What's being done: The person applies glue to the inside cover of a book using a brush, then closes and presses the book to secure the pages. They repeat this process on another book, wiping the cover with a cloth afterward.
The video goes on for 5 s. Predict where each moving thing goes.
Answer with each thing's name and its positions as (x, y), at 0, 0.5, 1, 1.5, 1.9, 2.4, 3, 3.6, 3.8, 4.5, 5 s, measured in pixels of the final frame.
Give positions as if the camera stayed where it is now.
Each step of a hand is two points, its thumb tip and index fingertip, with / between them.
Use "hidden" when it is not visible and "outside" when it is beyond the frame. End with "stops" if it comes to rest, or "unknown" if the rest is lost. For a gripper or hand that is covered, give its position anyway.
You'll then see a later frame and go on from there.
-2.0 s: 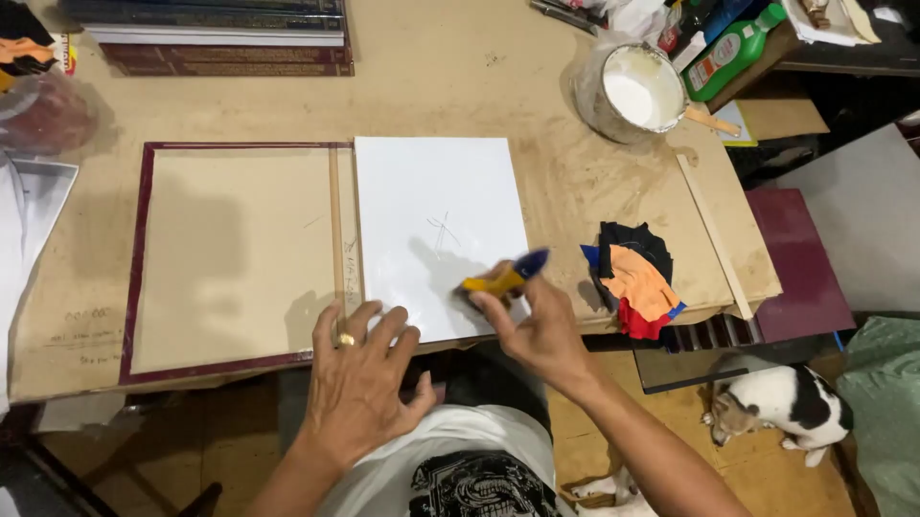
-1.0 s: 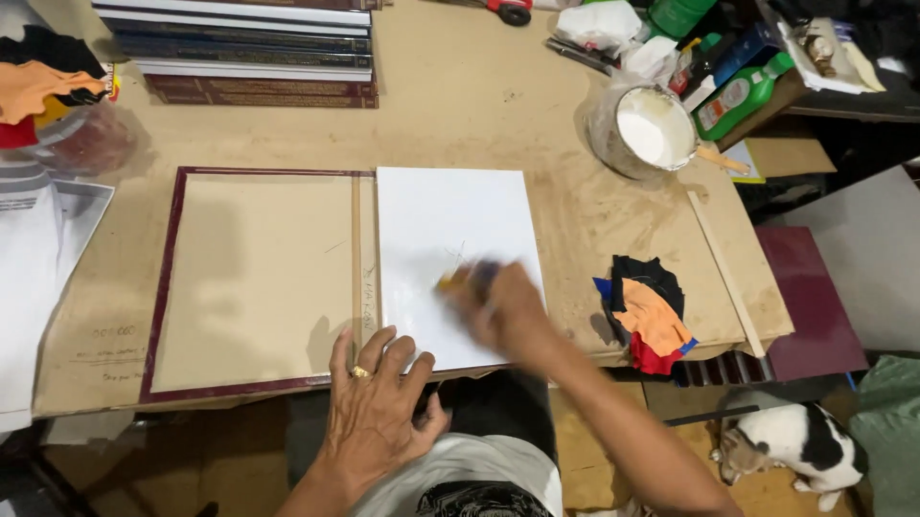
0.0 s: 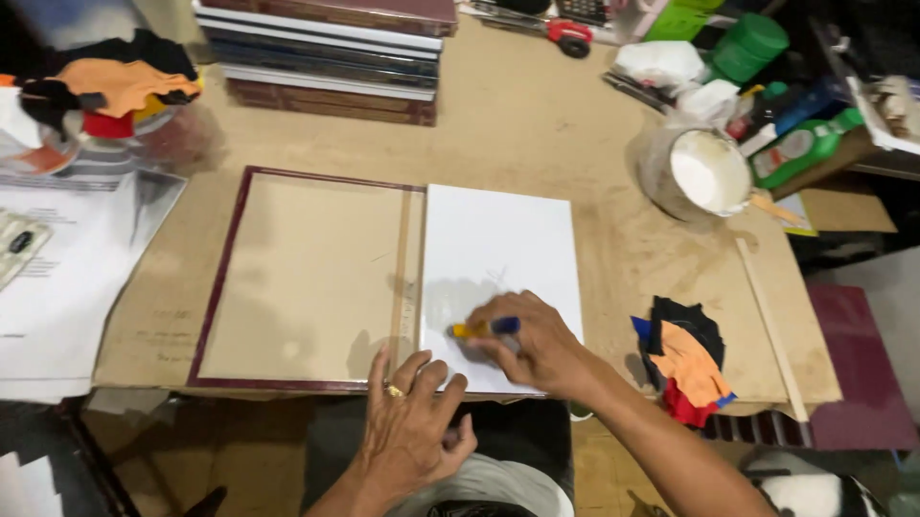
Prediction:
maroon hardcover book: (402, 284) (402, 284) (402, 284) (402, 284) (402, 284) (402, 284) (402, 284) (402, 284) (402, 284) (421, 287) (414, 286)
yellow and blue glue brush: (482, 329) (481, 282) (472, 165) (633, 178) (678, 229) (738, 253) (747, 259) stops
left hand: (466, 417)/(460, 381) (469, 417)/(461, 379) (469, 422)/(460, 379) (472, 419)/(458, 378) (475, 421)/(459, 379) (450, 372)/(436, 324) (439, 341)/(431, 309) (435, 320)/(436, 307) (433, 318)/(433, 304) (399, 304)/(405, 272) (247, 236)/(197, 216)
right hand: (477, 341)/(471, 337) (493, 316)/(469, 319) (455, 184)/(460, 180) (607, 182)/(615, 180) (650, 228)/(653, 220) (736, 234)/(712, 236) (645, 391)/(618, 376) (645, 352)/(626, 339) (618, 323)/(599, 315) (604, 261)/(569, 283) (594, 282)/(571, 285)

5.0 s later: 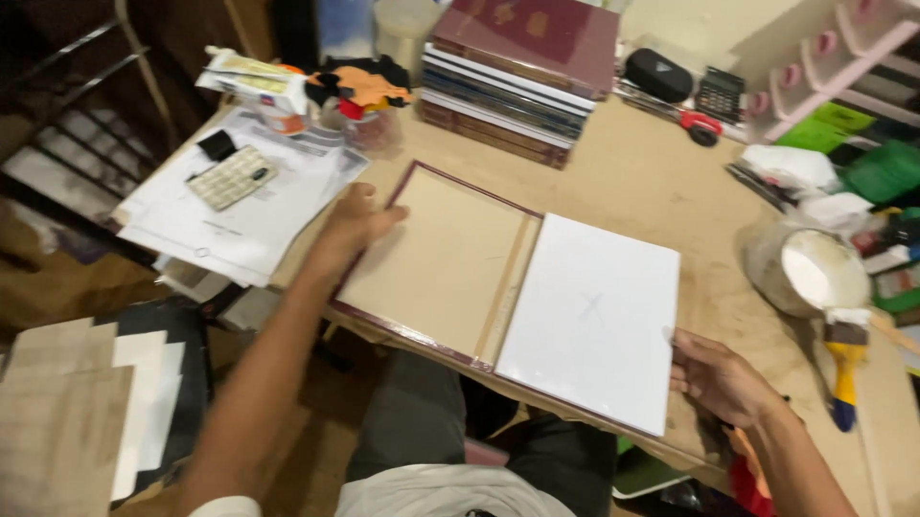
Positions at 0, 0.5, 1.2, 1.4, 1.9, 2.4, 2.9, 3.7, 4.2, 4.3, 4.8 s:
maroon hardcover book: (510, 293) (512, 290) (505, 283) (503, 282) (599, 274) (593, 298) (578, 303) (564, 299) (541, 257) (534, 223) (513, 204)
left hand: (404, 211)/(369, 190) (422, 200)/(419, 191) (432, 204)/(429, 196) (430, 198)/(428, 193) (561, 248)/(575, 188) (581, 377)/(580, 281) (589, 408)/(586, 304) (573, 405)/(568, 307) (580, 280)/(562, 215) (570, 242)/(559, 184) (553, 235)/(542, 177)
right hand: (676, 339)/(651, 337) (661, 344)/(641, 339) (669, 332)/(639, 314) (673, 327)/(642, 310) (675, 342)/(653, 295) (584, 409)/(611, 346) (576, 419)/(600, 357) (578, 427)/(607, 373) (567, 328)/(586, 272) (565, 293)/(580, 232) (535, 272)/(547, 212)

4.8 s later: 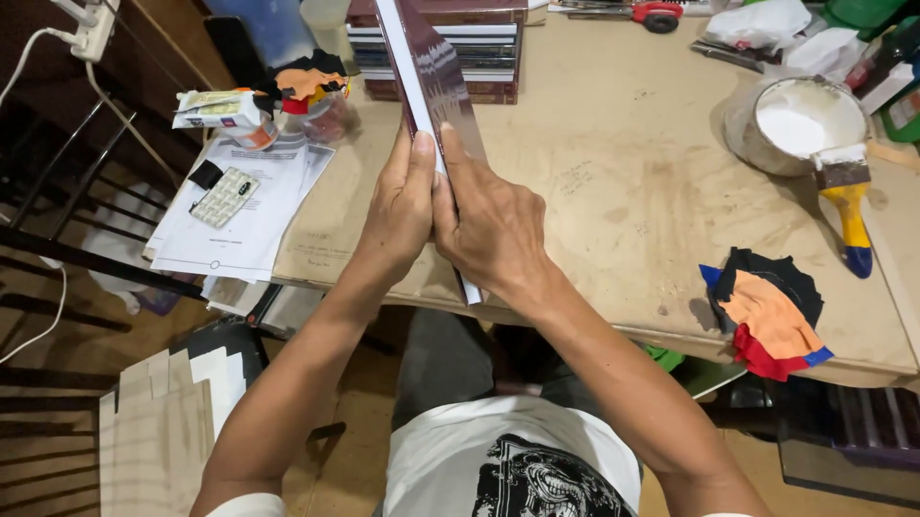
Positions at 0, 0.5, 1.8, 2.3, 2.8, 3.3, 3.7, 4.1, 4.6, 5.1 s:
maroon hardcover book: (438, 136) (430, 138) (518, 358) (561, 341) (549, 206) (469, 232) (475, 238) (517, 216) (523, 218) (540, 205)
orange, black and red cloth bundle: (766, 313) (766, 313) (766, 313) (766, 313) (766, 313) (766, 313) (766, 313) (742, 292) (704, 276) (548, 222)
left hand: (425, 137)/(419, 93) (413, 140)/(408, 101) (492, 336)/(518, 312) (439, 277)/(453, 251) (437, 128)/(437, 99) (421, 155)/(392, 139) (440, 213)/(363, 136) (458, 127)/(434, 45) (468, 76)/(445, 42) (525, 74)/(513, 59)
right hand: (435, 179)/(437, 124) (429, 184)/(424, 129) (584, 294)/(580, 270) (718, 297)/(719, 271) (620, 271)/(659, 252) (538, 353)/(534, 274) (557, 303)/(566, 262) (751, 293)/(769, 280) (728, 279)/(727, 264) (548, 256)/(533, 238)

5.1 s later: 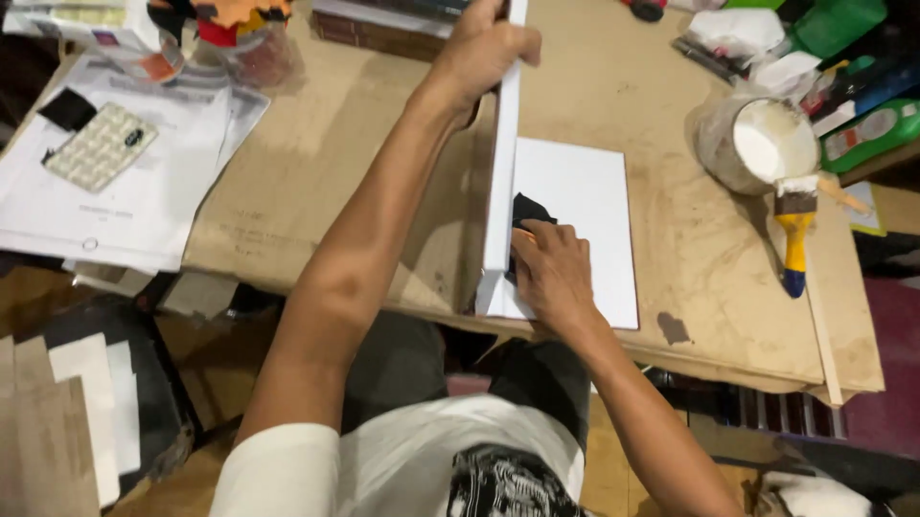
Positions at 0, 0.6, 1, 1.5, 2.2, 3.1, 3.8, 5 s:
maroon hardcover book: (532, 208) (523, 211) (518, 206) (508, 211) (519, 210) (519, 211) (513, 205) (510, 218)
orange, black and red cloth bundle: (529, 223) (512, 137) (510, 294) (495, 140) (594, 285) (535, 279) (556, 133) (638, 288)
left hand: (536, 55)/(523, 33) (529, 28)/outside (502, 22)/outside (491, 39)/(496, 5) (475, 35)/(463, 41) (506, 43)/(510, 8) (497, 46)/(492, 0) (479, 46)/(488, 13)
right hand: (525, 258)/(511, 237) (511, 163)/(497, 153) (530, 329)/(500, 313) (493, 160)/(490, 153) (606, 319)/(581, 286) (526, 297)/(521, 304) (537, 140)/(529, 153) (643, 280)/(641, 261)

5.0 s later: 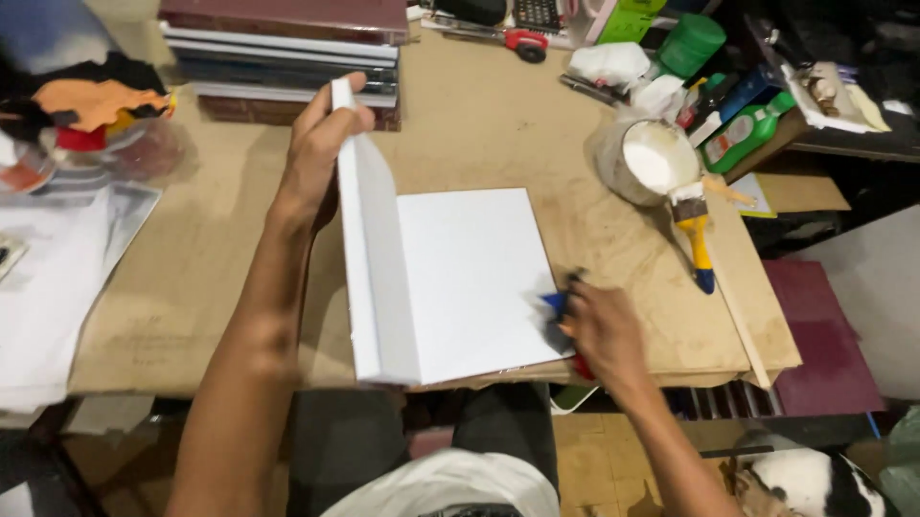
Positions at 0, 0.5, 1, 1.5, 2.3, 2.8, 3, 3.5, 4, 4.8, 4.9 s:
maroon hardcover book: (431, 276) (431, 267) (425, 264) (438, 261) (447, 282) (439, 271) (460, 271) (485, 271) (493, 269) (526, 366) (526, 365)
orange, black and red cloth bundle: (569, 320) (545, 185) (517, 198) (415, 209) (605, 339) (626, 417) stops
left hand: (364, 119)/(371, 83) (360, 113)/(370, 116) (361, 114)/(371, 108) (388, 121)/(372, 121) (386, 122)/(379, 138) (410, 211)/(397, 153) (395, 304)/(381, 256) (428, 276)/(391, 235) (410, 243)/(387, 232) (402, 374)/(401, 311) (408, 374)/(403, 314)
right hand: (577, 306)/(572, 287) (553, 173)/(540, 171) (526, 173)/(525, 193) (434, 230)/(439, 238) (632, 294)/(643, 343) (533, 224)/(470, 199) (528, 236)/(496, 218) (525, 270)/(540, 235) (541, 276)/(552, 235) (564, 414)/(613, 340) (558, 414)/(621, 342)

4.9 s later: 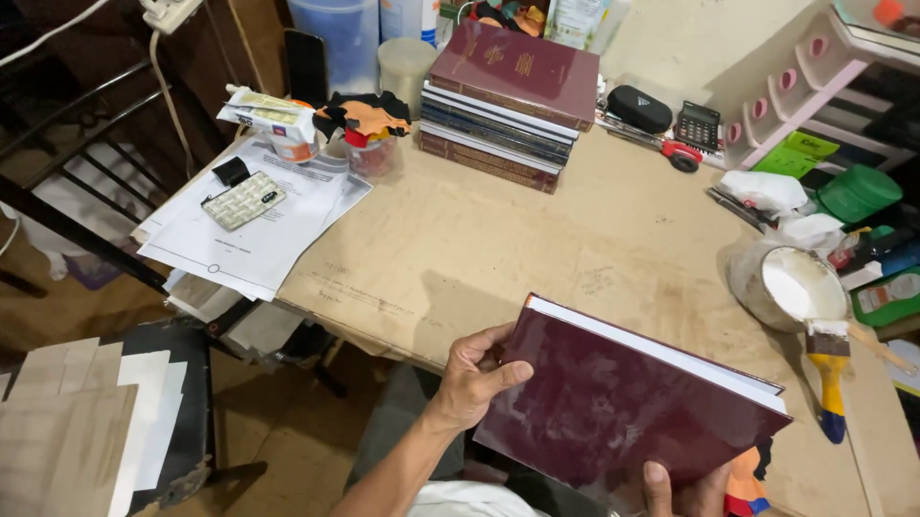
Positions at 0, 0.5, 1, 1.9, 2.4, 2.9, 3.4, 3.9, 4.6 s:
maroon hardcover book: (632, 402) (614, 420) (569, 435) (576, 354) (581, 360) (590, 369) (613, 368) (573, 351) (586, 323)
left hand: (529, 369)/(535, 323) (532, 374)/(505, 295) (518, 353)/(500, 324) (533, 245)/(517, 236) (531, 249)/(516, 243) (531, 258)/(522, 256) (546, 259)/(548, 247) (536, 247)/(514, 223) (530, 407)/(522, 344)
right hand: (652, 459)/(731, 420) (650, 474)/(720, 431) (638, 490)/(683, 465) (655, 386)/(660, 359) (663, 391)/(660, 364) (678, 400)/(686, 354) (685, 399)/(696, 331) (644, 397)/(665, 373) (833, 361)/(799, 360)

